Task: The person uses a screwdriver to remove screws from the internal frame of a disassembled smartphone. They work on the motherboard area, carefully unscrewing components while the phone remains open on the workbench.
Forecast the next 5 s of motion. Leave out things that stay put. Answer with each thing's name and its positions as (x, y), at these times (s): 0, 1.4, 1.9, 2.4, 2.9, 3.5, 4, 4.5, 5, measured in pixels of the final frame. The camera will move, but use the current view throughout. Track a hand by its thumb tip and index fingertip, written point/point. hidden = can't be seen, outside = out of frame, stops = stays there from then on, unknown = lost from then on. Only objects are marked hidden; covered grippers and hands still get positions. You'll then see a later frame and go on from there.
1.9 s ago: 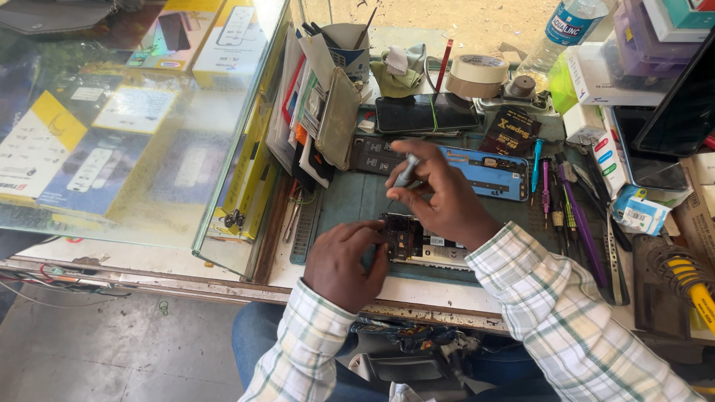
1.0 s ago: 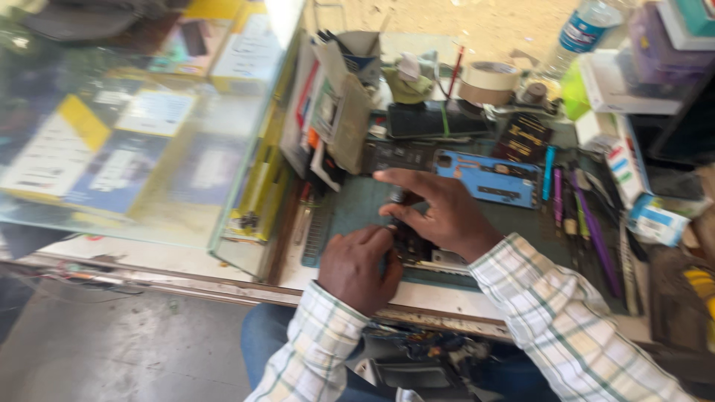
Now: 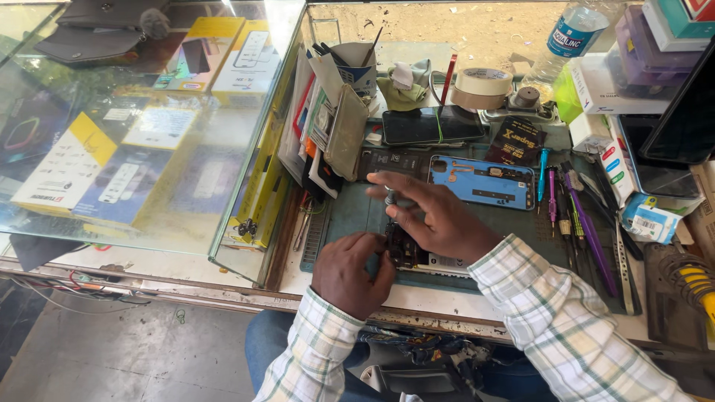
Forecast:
silver precision screwdriver: (391, 199) (415, 185) (411, 194) (410, 196) (405, 198) (400, 201) (400, 202) (419, 183) (416, 194)
left hand: (385, 256)/(381, 250) (380, 242)/(382, 235) (377, 242)/(380, 231) (377, 238)/(380, 235) (374, 234)/(382, 238) (366, 229)/(374, 236) (366, 229)/(373, 237) (384, 238)/(383, 228) (408, 262)/(400, 244)
right hand: (386, 210)/(375, 173) (408, 198)/(414, 154) (404, 211)/(408, 166) (405, 212)/(410, 167) (398, 215)/(405, 172) (397, 219)/(398, 175) (393, 221)/(395, 177) (407, 207)/(411, 155) (409, 215)/(400, 169)

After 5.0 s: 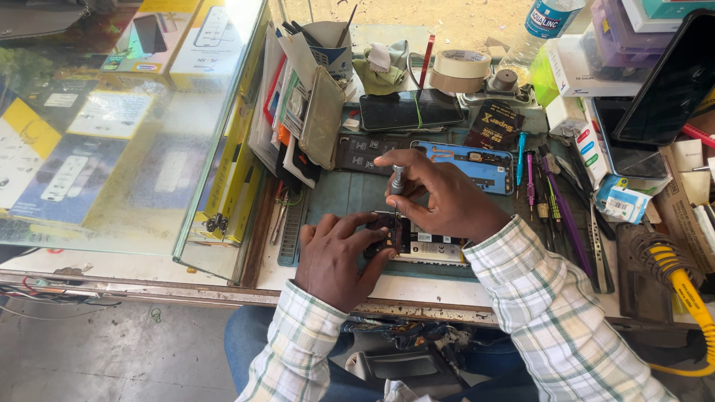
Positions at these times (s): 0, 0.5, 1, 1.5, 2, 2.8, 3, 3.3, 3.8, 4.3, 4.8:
silver precision screwdriver: (397, 183) (400, 186) (400, 187) (408, 182) (402, 184) (400, 185) (399, 184) (403, 182) (400, 188) (399, 190) (473, 138)
right hand: (390, 204)/(380, 157) (389, 201)/(380, 165) (386, 200)/(377, 168) (385, 205)/(384, 162) (385, 207)/(381, 162) (385, 208)/(382, 167) (382, 206)/(378, 168) (386, 205)/(384, 165) (385, 208)/(380, 167) (384, 209)/(378, 168) (453, 148)/(446, 114)

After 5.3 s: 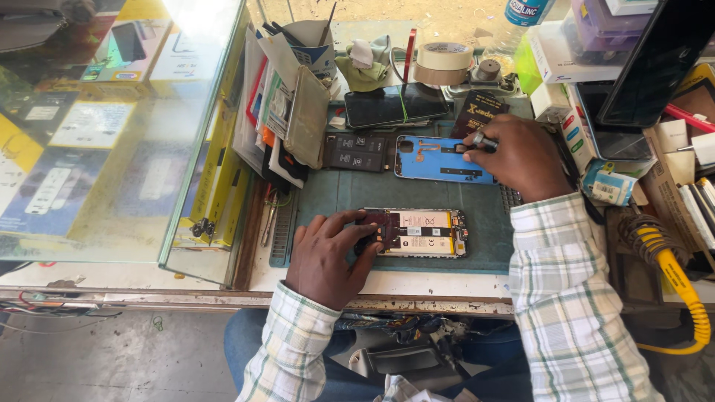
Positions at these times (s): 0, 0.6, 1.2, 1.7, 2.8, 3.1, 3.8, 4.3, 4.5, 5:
silver precision screwdriver: (484, 142) (485, 131) (491, 119) (548, 179) (498, 230) (497, 230) (487, 230) (487, 226) (491, 223) (503, 233)
small black speaker module: (467, 147) (461, 131) (469, 116) (487, 180) (462, 235) (460, 238) (461, 237) (464, 234) (468, 232) (472, 243)
left hand: (376, 248)/(370, 229) (376, 249)/(371, 230) (373, 249)/(369, 229) (378, 253)/(372, 231) (453, 267)/(451, 229) (449, 261)/(453, 231) (457, 263)/(452, 231) (459, 266)/(455, 228) (460, 268)/(456, 224) (470, 263)/(457, 213)
right hand: (466, 159)/(471, 144) (470, 135)/(473, 129) (470, 127)/(465, 93) (506, 183)/(511, 170) (465, 237)/(463, 219) (465, 241)/(462, 222) (464, 246)/(472, 226) (459, 243)/(468, 215) (462, 242)/(467, 217) (472, 248)/(467, 224)

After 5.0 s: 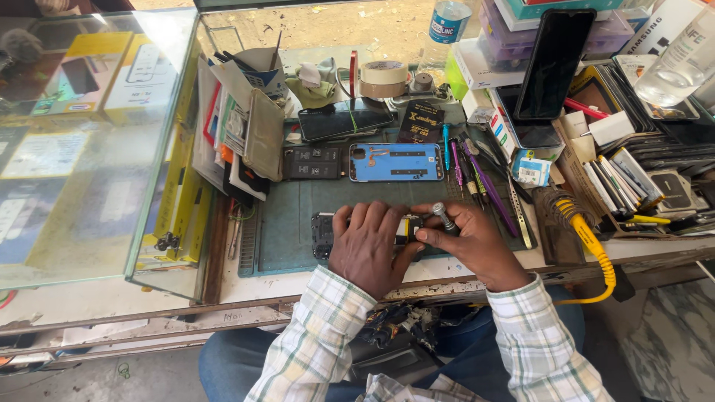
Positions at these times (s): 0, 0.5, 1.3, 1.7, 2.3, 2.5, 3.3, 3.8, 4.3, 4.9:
silver precision screwdriver: (445, 218) (443, 218) (441, 223) (437, 223) (438, 221) (445, 214) (455, 117) (452, 122) (433, 136) (433, 134)
opened smartphone with exposed battery: (368, 234) (367, 234) (369, 232) (378, 230) (372, 233) (381, 232) stops
small black speaker module: (417, 228) (416, 221) (418, 220) (424, 225) (416, 229) (423, 228) (431, 206) stops
left hand: (418, 247)/(401, 203) (420, 250)/(405, 212) (421, 241)/(401, 196) (353, 226)/(337, 189) (336, 240)/(318, 223) (347, 249)/(324, 228) (352, 255)/(324, 203) (349, 258)/(332, 208) (348, 257)/(333, 213) (348, 257)/(333, 215)
right hand: (421, 235)/(414, 215) (424, 227)/(420, 218) (421, 231)/(417, 213) (421, 230)/(418, 206) (421, 222)/(418, 207) (426, 215)/(426, 204) (436, 126)/(445, 108) (437, 131)/(468, 81) (417, 152)/(432, 105) (417, 151)/(434, 104)

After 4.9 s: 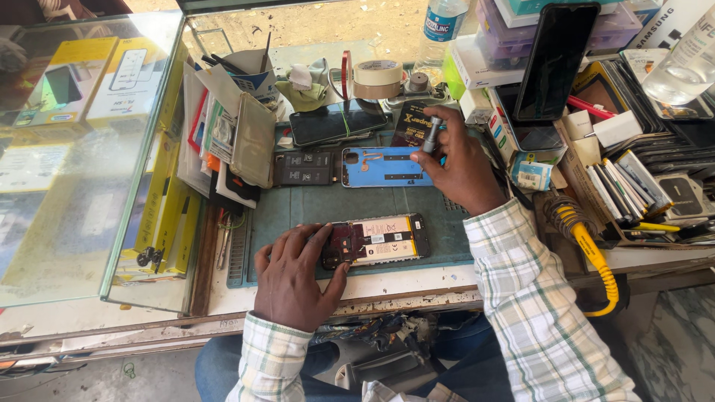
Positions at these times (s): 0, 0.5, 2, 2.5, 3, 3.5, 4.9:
silver precision screwdriver: (430, 140) (437, 136) (406, 202) (405, 187) (408, 177) stops
opened smartphone with exposed battery: (374, 241) (376, 243) (374, 243) (359, 229) stops
left hand: (341, 269)/(326, 226) (343, 271)/(325, 224) (343, 267)/(324, 216) (331, 256)/(312, 203) (400, 235)/(396, 219) (399, 231)/(400, 226) (385, 226)/(386, 219)
right hand: (414, 157)/(431, 109) (415, 150)/(438, 103) (400, 223)/(384, 182) (398, 206)/(387, 164) (401, 195)/(395, 155) (403, 192)/(399, 155) (401, 195)/(399, 149)

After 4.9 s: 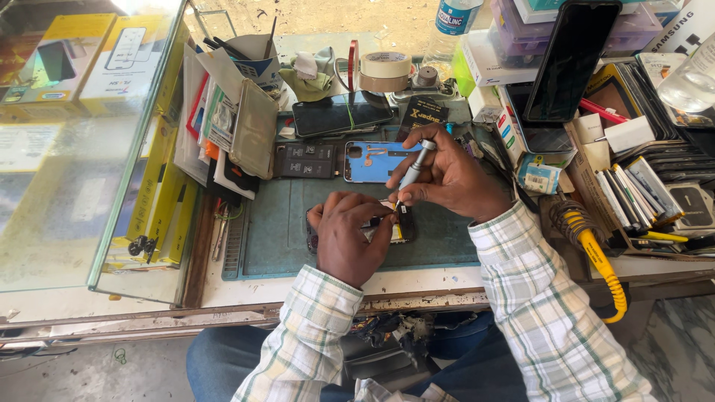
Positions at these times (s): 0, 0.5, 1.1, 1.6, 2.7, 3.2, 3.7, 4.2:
left hand: (389, 223)/(390, 217) (379, 207)/(377, 207) (372, 206)/(375, 211) (369, 206)/(371, 208) (375, 212)/(377, 212) (374, 212)/(376, 211) (365, 213)/(374, 194) (401, 233)/(399, 216)
right hand: (406, 193)/(406, 145) (402, 183)/(413, 142) (398, 186)/(410, 147) (396, 182)/(405, 146) (390, 185)/(394, 134) (390, 187)/(391, 136) (397, 183)/(402, 135) (400, 181)/(397, 140)

